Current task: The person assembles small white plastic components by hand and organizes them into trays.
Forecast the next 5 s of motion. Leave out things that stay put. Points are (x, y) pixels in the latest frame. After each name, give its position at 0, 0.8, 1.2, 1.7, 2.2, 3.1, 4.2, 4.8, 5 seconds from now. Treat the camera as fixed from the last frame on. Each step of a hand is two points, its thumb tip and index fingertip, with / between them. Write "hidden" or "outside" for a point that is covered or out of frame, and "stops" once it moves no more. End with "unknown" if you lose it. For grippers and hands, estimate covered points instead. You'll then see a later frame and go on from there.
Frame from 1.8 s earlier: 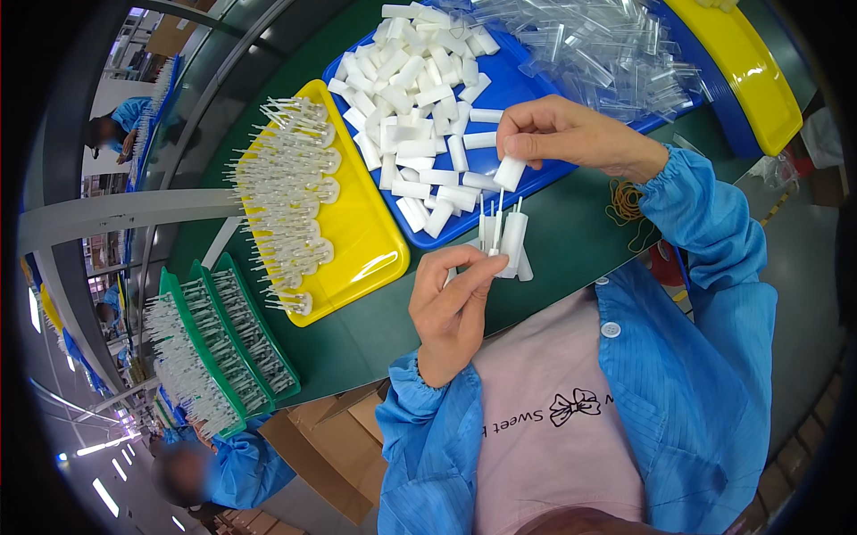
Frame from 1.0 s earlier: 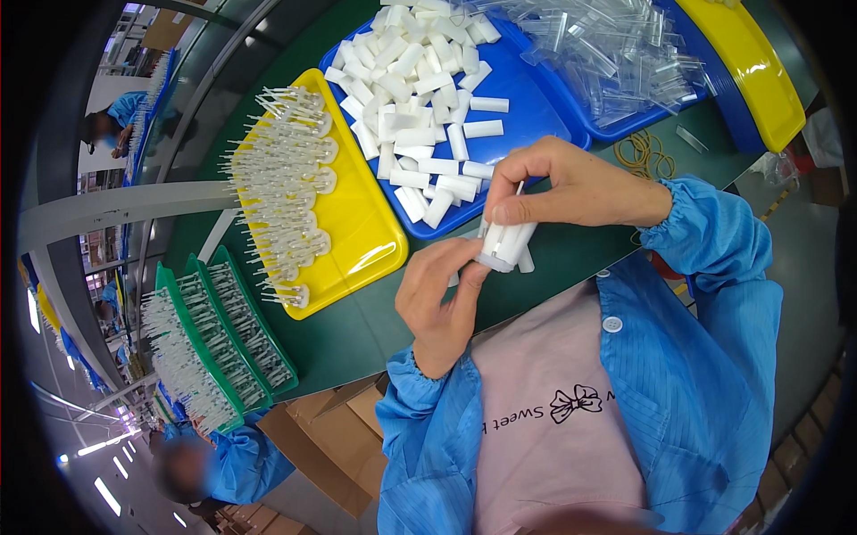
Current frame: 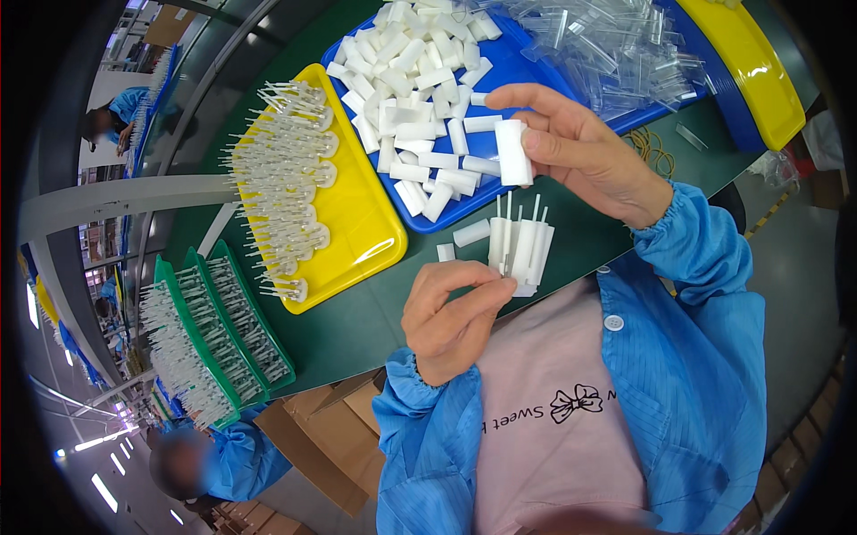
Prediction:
white multi-prong plastic holder: (518, 254) (542, 262) (545, 263) (546, 258) (540, 243) (499, 233) (510, 241) (513, 240) (509, 247)
white sleeve: (513, 152) (547, 193) (545, 212) (550, 226) (544, 248) hidden hidden hidden hidden
clear plastic tube: (691, 138) (691, 138) (691, 138) (691, 138) (691, 138) (685, 167) (547, 218) stops
left hand: (499, 294)/(505, 281) (518, 299)/(520, 292) (521, 305)/(533, 298) (524, 301)/(547, 292) (554, 292)/(512, 210) (469, 258)/(456, 197) (505, 273)/(499, 242) (507, 271)/(505, 237) (518, 272)/(506, 239)
right hand: (525, 135)/(499, 124) (558, 182)/(510, 191) (556, 147)/(522, 164) (564, 223)/(549, 207) (557, 253)/(550, 232) (704, 159)/(684, 147) (577, 224)/(576, 187) (570, 227)/(563, 191) (572, 230)/(562, 190)

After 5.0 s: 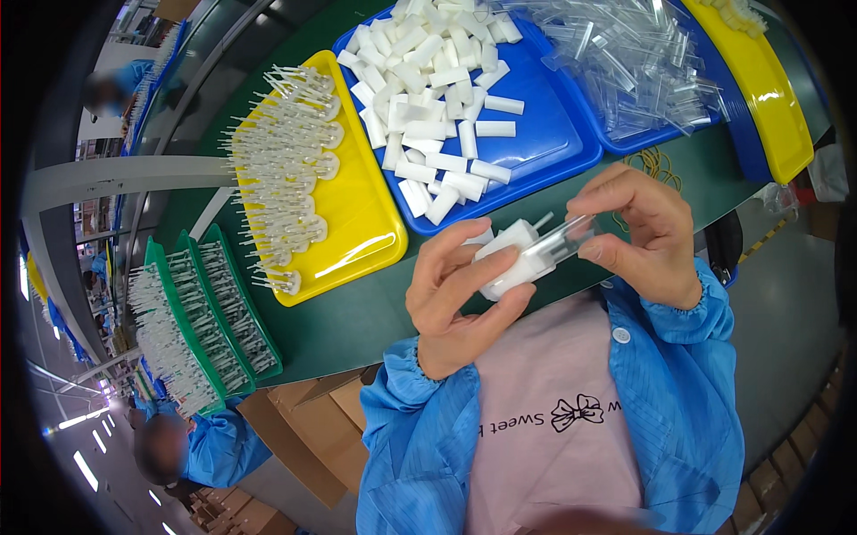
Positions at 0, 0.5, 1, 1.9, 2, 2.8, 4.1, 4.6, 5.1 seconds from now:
white multi-prong plastic holder: (514, 259) (509, 264) (508, 257) (503, 259) (503, 257) (510, 211) (534, 219) (529, 215) (516, 220)
clear plastic tube: (560, 241) (557, 245) (558, 224) (546, 237) (546, 235) (571, 196) (549, 233) (542, 228) (530, 236)
left hand: (520, 284)/(513, 251) (510, 266)/(506, 242) (513, 261)/(503, 235) (505, 259)/(502, 234) (505, 260)/(501, 235) (496, 249)/(468, 203) (513, 255)/(495, 213) (507, 247)/(490, 206) (503, 257)/(482, 208)
right hand: (581, 250)/(575, 209) (572, 262)/(578, 222) (575, 233)/(574, 195) (572, 244)/(573, 205) (572, 244)/(572, 205) (596, 191)/(593, 169) (574, 224)/(575, 208) (568, 217)/(570, 205) (557, 224)/(558, 209)

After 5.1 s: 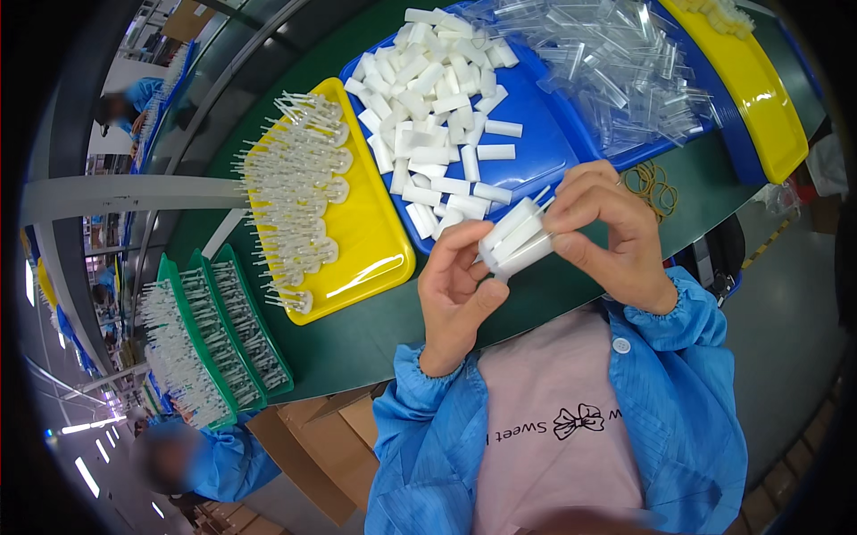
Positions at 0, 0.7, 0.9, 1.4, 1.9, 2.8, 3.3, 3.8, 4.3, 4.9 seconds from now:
white multi-prong plastic holder: (516, 238) (457, 243) (477, 246) (485, 257) (506, 266) (516, 256) (526, 250) (496, 261) (496, 273) (493, 248)
clear plastic tube: hidden hidden (557, 180) (532, 203) (556, 236) (561, 239) (566, 231) (538, 251) (527, 265) (549, 221)
left hand: (505, 274)/(484, 228) (445, 272)/(427, 231) (467, 281)/(440, 240) (482, 295)/(447, 258) (498, 298)/(473, 254) (510, 291)/(496, 247) (510, 288)/(507, 247) (505, 283)/(488, 262) (495, 278)/(482, 261) (476, 275)/(452, 229)
right hand: (553, 241)/(554, 226) (539, 118)/(533, 92) (575, 180)/(561, 140) (553, 206)/(540, 185) (572, 240)/(561, 216) (570, 254)/(565, 227) (586, 229)/(577, 208) (560, 249)/(555, 224) (543, 270)/(543, 244) (561, 220)/(555, 198)

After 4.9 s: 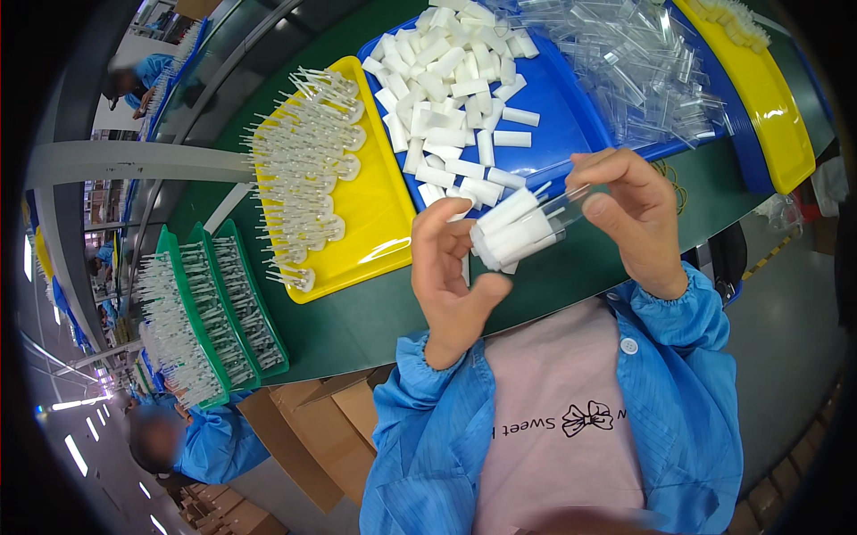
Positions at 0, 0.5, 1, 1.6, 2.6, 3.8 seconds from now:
white multi-prong plastic holder: (512, 230) (530, 223) (529, 222) (516, 224) (535, 227) (545, 230)
clear plastic tube: (569, 206) (560, 227) (544, 234) hidden hidden hidden
clear plastic tube: hidden hidden hidden hidden (587, 180) (581, 202)
left hand: (493, 256)/(470, 208) (508, 257)/(484, 214) (516, 262)/(491, 220) (492, 256)/(476, 216) (521, 270)/(496, 226) (526, 274)/(528, 227)
right hand: (582, 206)/(576, 184) (583, 225)/(590, 205) (576, 228)/(575, 204) (601, 120)/(603, 106) (604, 181)/(594, 149) (596, 208)/(589, 179)

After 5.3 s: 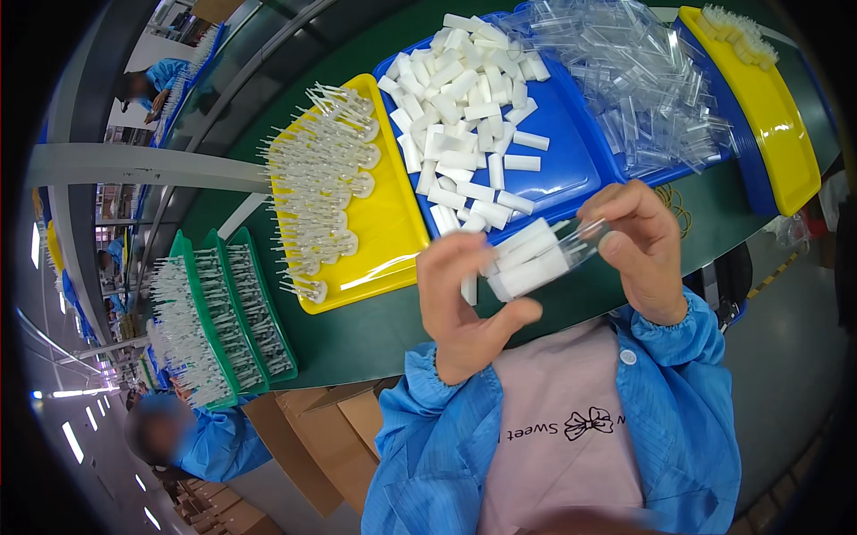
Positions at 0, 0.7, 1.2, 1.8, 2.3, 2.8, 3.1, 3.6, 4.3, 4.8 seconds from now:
white multi-prong plastic holder: (526, 261) (551, 247) (522, 245) (522, 245) (538, 260) (552, 266) (560, 273) (557, 264) (551, 251) (549, 256)
clear plastic tube: (580, 245) (565, 261) hidden hidden hidden hidden hidden hidden hidden hidden
clear plastic tube: hidden hidden hidden (629, 151) (599, 230) (600, 231) (604, 236) (602, 239) (609, 244) (577, 272)
left hand: (535, 296)/(497, 253) (536, 283)/(514, 238) (507, 281)/(487, 238) (507, 278)/(488, 237) (531, 300)/(501, 259) (540, 306)/(522, 250) (544, 312)/(536, 262) (546, 306)/(539, 257) (526, 289)/(504, 230) (536, 299)/(509, 250)
right hand: (598, 244)/(597, 220) (589, 262)/(596, 247) (587, 224)/(583, 186) (619, 165)/(621, 130) (600, 214)/(605, 214) (599, 242)/(603, 197) (600, 249)/(606, 208) (608, 249)/(608, 211) (620, 239)/(631, 223) (601, 270)/(614, 255)

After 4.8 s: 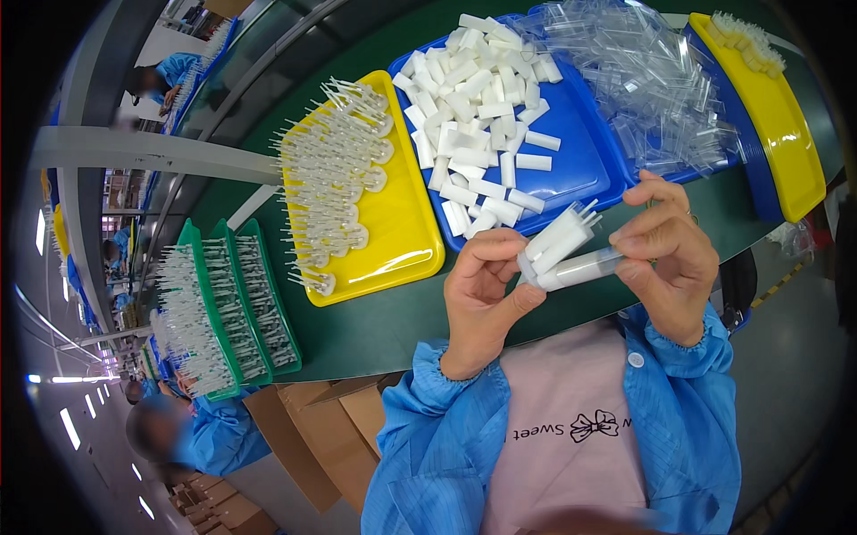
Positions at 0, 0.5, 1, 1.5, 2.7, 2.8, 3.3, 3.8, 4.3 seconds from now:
white multi-prong plastic holder: (558, 253) (562, 260) (543, 239) (526, 232) (557, 246) (559, 247) (574, 260) (574, 274) (571, 267)
clear plastic tube: hidden hidden hidden hidden (601, 203) (603, 211) (616, 227) (617, 239) (621, 247)
left hand: (545, 295)/(519, 246) (549, 311)/(520, 259) (524, 279)/(502, 236) (499, 263)/(489, 228) (542, 285)/(542, 235) (546, 288)/(546, 235) (553, 297)/(565, 247) (556, 314)/(566, 266) (555, 309)/(567, 266)
right hand: (610, 267)/(623, 252) (595, 277)/(601, 254) (613, 221)/(607, 194) (617, 144)/(618, 99) (599, 220)/(607, 168) (601, 228)/(613, 176) (616, 252)/(624, 195) (620, 261)/(628, 204) (622, 270)/(631, 220)

